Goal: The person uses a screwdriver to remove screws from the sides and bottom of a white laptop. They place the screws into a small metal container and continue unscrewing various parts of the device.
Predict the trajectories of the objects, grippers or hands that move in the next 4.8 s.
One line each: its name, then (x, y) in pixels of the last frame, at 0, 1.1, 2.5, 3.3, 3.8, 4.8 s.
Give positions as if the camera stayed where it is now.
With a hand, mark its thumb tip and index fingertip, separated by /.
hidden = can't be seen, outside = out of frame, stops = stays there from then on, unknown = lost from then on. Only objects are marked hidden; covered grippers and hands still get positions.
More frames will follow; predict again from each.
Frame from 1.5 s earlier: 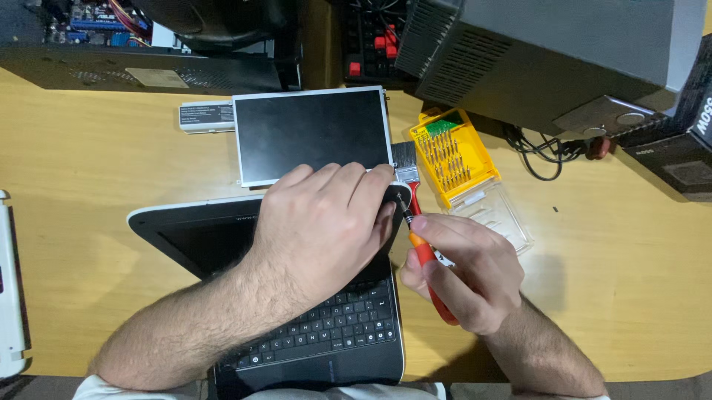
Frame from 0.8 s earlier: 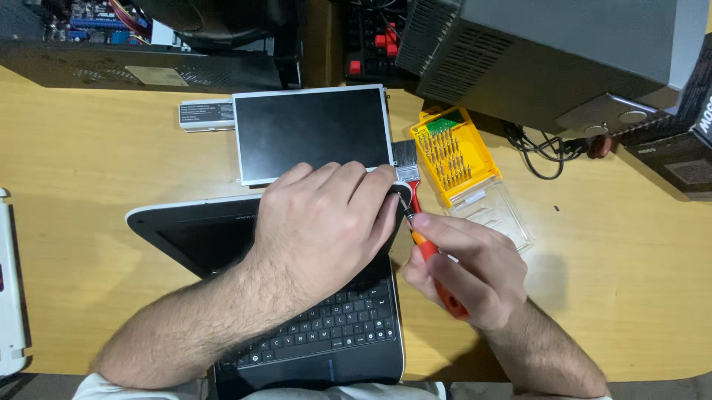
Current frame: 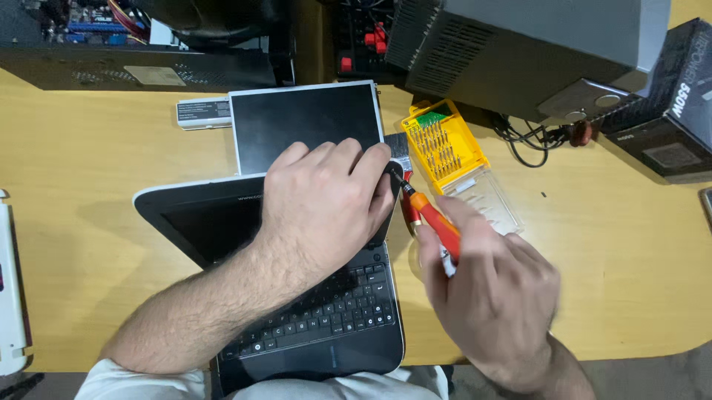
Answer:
red and orange screwdriver: (433, 219) (431, 219) (425, 217) (420, 223) (421, 219) (416, 218)
left hand: (384, 172)/(378, 158) (385, 170)/(376, 157) (381, 168)/(372, 163) (381, 169)/(368, 169) (382, 170)/(370, 160) (378, 168)/(367, 160)
right hand: (419, 230)/(451, 207) (412, 245)/(463, 202) (427, 244)/(458, 223) (402, 244)/(450, 216) (411, 241)/(447, 202) (416, 232)/(443, 219)

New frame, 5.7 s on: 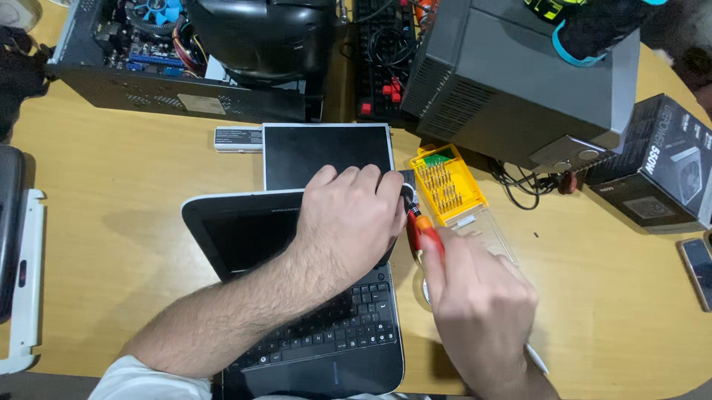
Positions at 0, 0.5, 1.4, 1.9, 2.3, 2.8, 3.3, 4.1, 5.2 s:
red and orange screwdriver: (427, 232) (424, 231) (428, 243) (523, 332) (515, 323) (529, 290) (550, 300) (556, 305) (525, 297)
white laptop with black keyboard: (305, 289) (305, 289) (303, 291) (296, 260) stops
small round metal container: hidden hidden hidden (444, 288) (444, 288) (449, 288) (452, 282) (448, 292) (433, 304)
left hand: (398, 196)/(386, 193) (399, 194)/(387, 189) (396, 198)/(387, 192) (424, 312)/(411, 299) (414, 340)/(408, 327) (443, 315)/(449, 280) (452, 289)/(450, 278) (444, 298)/(452, 286) (425, 336)/(434, 253)
right hand: (426, 237)/(439, 236) (421, 229)/(431, 230) (415, 243)/(430, 233) (511, 328)/(516, 323) (515, 327)/(516, 314) (523, 283)/(532, 283) (554, 298)/(558, 296) (565, 297)/(567, 308) (514, 291)/(517, 301)

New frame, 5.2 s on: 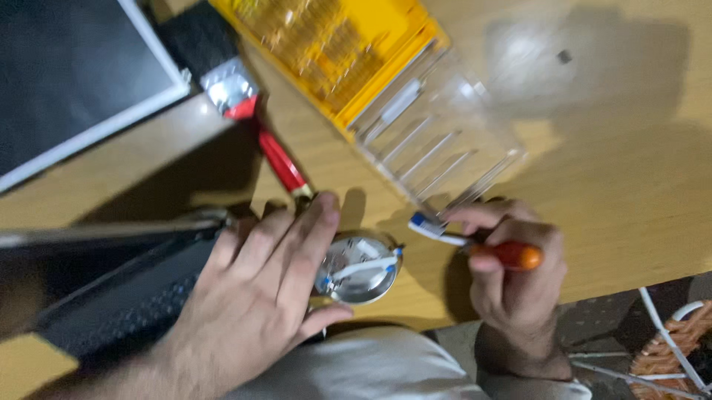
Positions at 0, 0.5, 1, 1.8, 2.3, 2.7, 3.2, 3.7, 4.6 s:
red and orange screwdriver: (504, 254) (548, 304) (424, 290) (438, 305) (439, 311) (437, 315) (436, 319) (353, 375) outside
white laptop with black keyboard: (111, 291) (111, 291) (111, 291) (111, 291) (111, 291) (111, 291) (111, 291) (111, 291) (149, 251)
left hand: (349, 318)/(330, 208) (338, 311)/(326, 233) (338, 313)/(322, 239) (366, 295)/(356, 270) (368, 288)/(353, 277) (367, 285)/(353, 277) (356, 305)/(334, 282) (101, 398)/outside (42, 338)/(9, 339)
right hand: (478, 260)/(494, 248) (554, 312)/(560, 286) (396, 283)/(422, 274) (420, 308)/(455, 288) (423, 314)/(456, 300) (417, 312)/(451, 303) (417, 328)/(463, 301) (326, 384)/(376, 358) (167, 395)/outside

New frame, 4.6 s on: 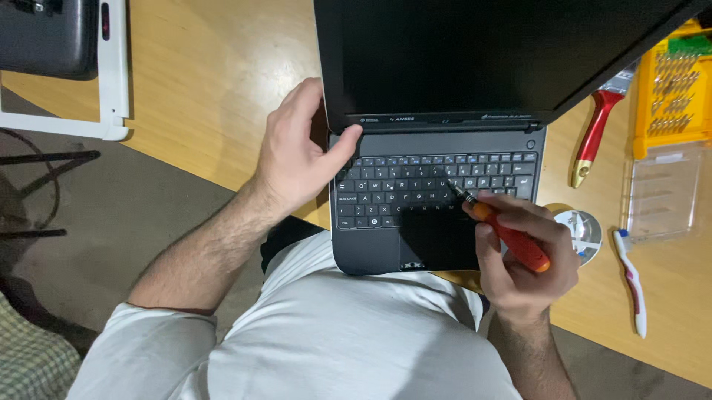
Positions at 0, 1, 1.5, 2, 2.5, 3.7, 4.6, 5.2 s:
red and orange screwdriver: (503, 228) (362, 277) (363, 271) (359, 267) (362, 261) (351, 247) (380, 255) (373, 243)
white laptop with black keyboard: (439, 128) (416, 122) (414, 111) (415, 108) (415, 105) (419, 111) stops
left hand: (353, 125)/(335, 107) (256, 179)/(268, 124) (257, 190)/(272, 135) (253, 199)/(277, 134) (254, 196)/(278, 135) (261, 179)/(275, 133) stops
right hand: (483, 222)/(503, 222) (339, 270)/(343, 262) (334, 277)/(351, 267) (330, 273)/(362, 271) (333, 271)/(371, 266) (343, 276)/(372, 223) (387, 303)/(408, 258) (375, 273)/(382, 219)

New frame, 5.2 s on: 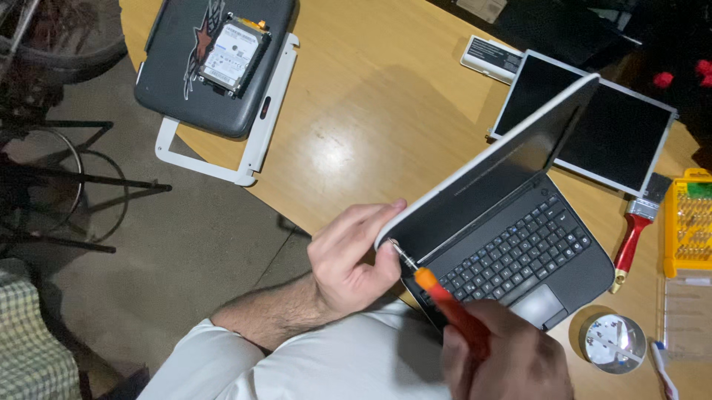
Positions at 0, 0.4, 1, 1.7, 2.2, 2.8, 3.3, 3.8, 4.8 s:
red and orange screwdriver: (445, 302) (443, 292) (451, 292) (444, 290) (447, 287) (450, 293) (454, 294) (449, 298) (448, 301)
right hand: (448, 326)/(451, 285) (465, 327)/(466, 296) (454, 319)/(469, 267) (459, 325)/(464, 298) (461, 300)/(464, 317) (471, 319)/(479, 298) (448, 324)/(480, 290) (453, 311)/(464, 297) (431, 303)/(453, 295)

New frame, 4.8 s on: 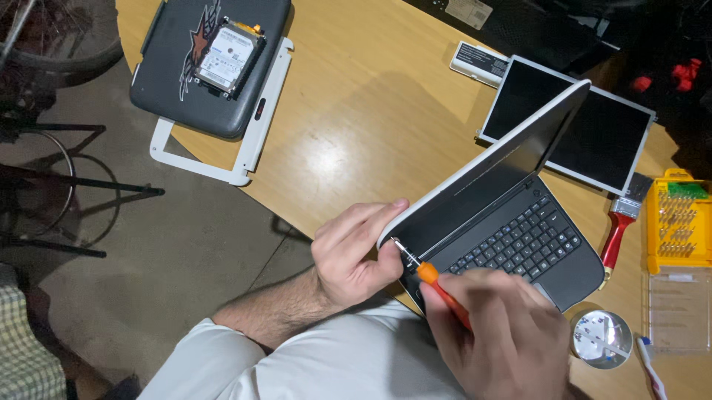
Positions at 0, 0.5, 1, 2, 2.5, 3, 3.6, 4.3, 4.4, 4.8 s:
red and orange screwdriver: (441, 289) (433, 278) (535, 361) (634, 390) (623, 385) (622, 383) (639, 391) (637, 399) stops
white laptop with black keyboard: (495, 211) (501, 210) (439, 211) stops
left hand: (391, 236)/(400, 206) (395, 239)/(403, 206) (367, 278)/(377, 273) (546, 354)/(540, 346) (545, 353)/(540, 344) (549, 353)/(542, 344) (561, 354)/(553, 346) (595, 357)/(613, 347) (595, 356)/(609, 352) (587, 359)/(589, 353)
right hand: (424, 292)/(446, 283) (419, 288)/(436, 275) (518, 354)/(534, 350) (616, 368)/(642, 388) (602, 363)/(629, 380) (601, 362)/(627, 378) (626, 373)/(646, 388) outside (633, 398)/outside (629, 397)/outside

